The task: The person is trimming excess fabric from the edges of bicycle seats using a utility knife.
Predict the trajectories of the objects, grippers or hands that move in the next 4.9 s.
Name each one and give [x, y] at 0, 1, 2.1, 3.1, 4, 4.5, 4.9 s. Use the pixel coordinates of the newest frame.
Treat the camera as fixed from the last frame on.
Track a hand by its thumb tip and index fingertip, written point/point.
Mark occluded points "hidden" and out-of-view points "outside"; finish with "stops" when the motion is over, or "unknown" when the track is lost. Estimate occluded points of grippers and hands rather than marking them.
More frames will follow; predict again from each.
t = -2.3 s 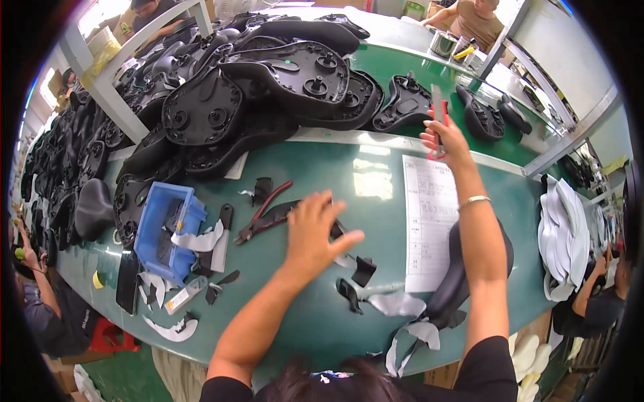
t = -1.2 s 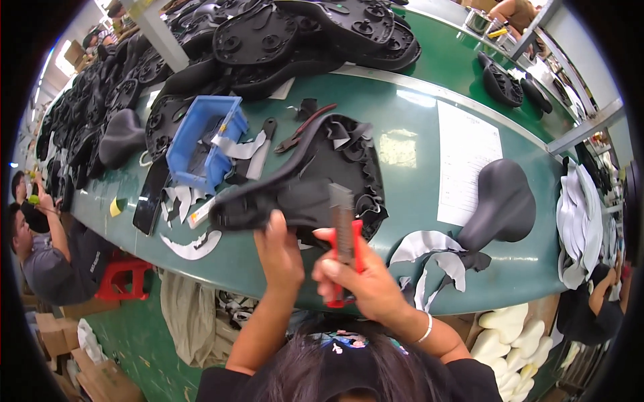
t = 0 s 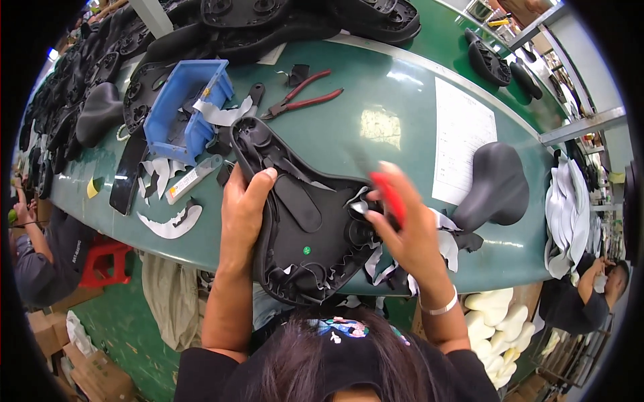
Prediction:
red utility knife: [384, 193] [388, 237] [427, 233] [418, 280] [452, 54] [446, 179] [428, 207]
black bicycle seat: [305, 221] [321, 216] [358, 267] outside outside outside hidden
black bicycle seat: [488, 60] [488, 60] [488, 60] [488, 60] [444, 34] [431, 116] [335, 177]
black and grey fabric strip: hidden [279, 145] [335, 209] [87, 246] hidden hidden hidden
left hand: [267, 168]/[271, 162] [274, 131]/[283, 140] [324, 215]/[312, 198] [131, 249]/[126, 227] [383, 124]/[378, 124] [367, 100]/[376, 103] [346, 118]/[339, 122]
right hand: [371, 217]/[384, 170] [391, 257]/[393, 218] [439, 250]/[422, 228] [408, 298]/[421, 265] [443, 47]/[450, 46] [432, 182]/[434, 169] [426, 221]/[431, 185]

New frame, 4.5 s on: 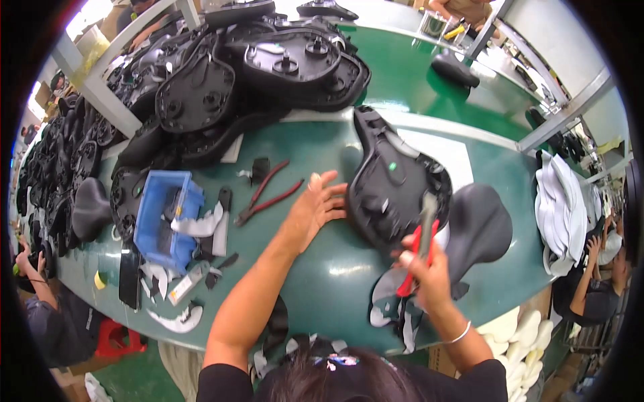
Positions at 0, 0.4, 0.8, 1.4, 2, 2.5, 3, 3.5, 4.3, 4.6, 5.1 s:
red utility knife: [420, 246] [402, 282] [379, 295] [393, 247] [372, 305] [371, 286] [371, 305] [380, 306] [393, 306] [398, 344] [451, 258]
black bicycle seat: [396, 186] [307, 281] [305, 290] [293, 316] [306, 334] [306, 334] [306, 334] [300, 295] [330, 335] [335, 326] [240, 70]
black and grey fabric strip: hidden hidden hidden hidden [341, 300] [333, 265] [268, 264] [286, 232] [342, 309] [255, 275] [231, 173]
left hand: [329, 185]/[342, 181] [306, 225]/[305, 217] [294, 236]/[292, 234] [247, 283]/[228, 266] [335, 306]/[311, 317] [328, 256]/[316, 255] [227, 211]/[270, 242] [279, 218]/[275, 233] [340, 318]/[338, 302] [184, 232]/[213, 252] [224, 149]/[233, 144]
right hand: [405, 254]/[407, 237] [404, 292]/[401, 264] [387, 312]/[383, 285] [377, 266]/[384, 235] [391, 323]/[374, 303] [387, 298]/[369, 274] [378, 322]/[374, 291] [397, 315]/[382, 292] [408, 321]/[392, 298] [394, 356]/[403, 326] [440, 264]/[454, 240]

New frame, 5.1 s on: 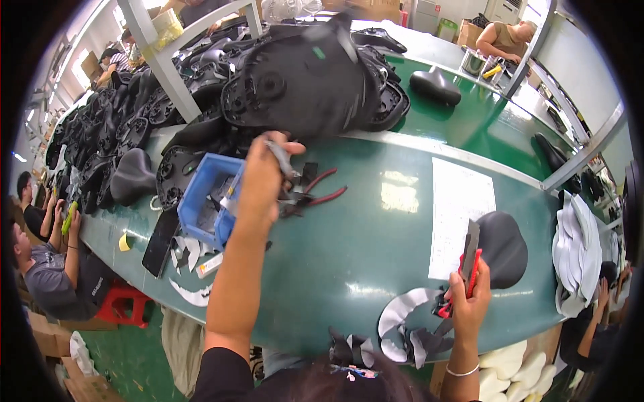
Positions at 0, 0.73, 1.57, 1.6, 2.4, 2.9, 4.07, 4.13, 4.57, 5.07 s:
red utility knife: [466, 269] [442, 94] [418, 290] [420, 287] [421, 303] [387, 267] [379, 276] [380, 288] [370, 261] [409, 291]
black bicycle seat: [304, 82] [283, 41] hidden hidden hidden hidden hidden hidden hidden hidden
black bicycle seat: [435, 87] [420, 80] [336, 265] [334, 267] [317, 296] [316, 296] [316, 296] [316, 296] [346, 311] [349, 306]
black and grey fabric strip: hidden hidden hidden hidden hidden hidden [341, 259] [336, 247] [309, 302] [340, 276]
left hand: [282, 145]/[290, 142] [381, 219]/[377, 216] [323, 221]/[328, 211] [324, 224]/[326, 213] [296, 258]/[292, 249] [352, 283]/[324, 276] [342, 253]/[322, 254] [338, 243]/[318, 249] [302, 287]/[321, 300] [321, 262]/[313, 244]
right hand: [455, 273]/[470, 253] [436, 84]/[443, 85] [402, 310]/[405, 287] [415, 300]/[421, 277] [410, 313]/[427, 289] [377, 286]/[389, 251] [390, 297]/[378, 268] [389, 310]/[380, 279] [395, 258]/[369, 247] [424, 306]/[408, 279]

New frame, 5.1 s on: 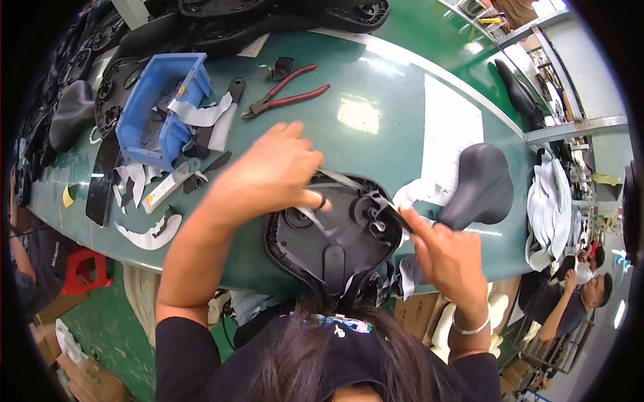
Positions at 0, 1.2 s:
red utility knife: [404, 220] [482, 242]
black bicycle seat: [334, 236] [310, 240]
black and grey fabric strip: [324, 199] [311, 185]
left hand: [299, 180]/[288, 157] [318, 187]/[307, 179]
right hand: [420, 238]/[406, 206] [472, 235]/[479, 228]

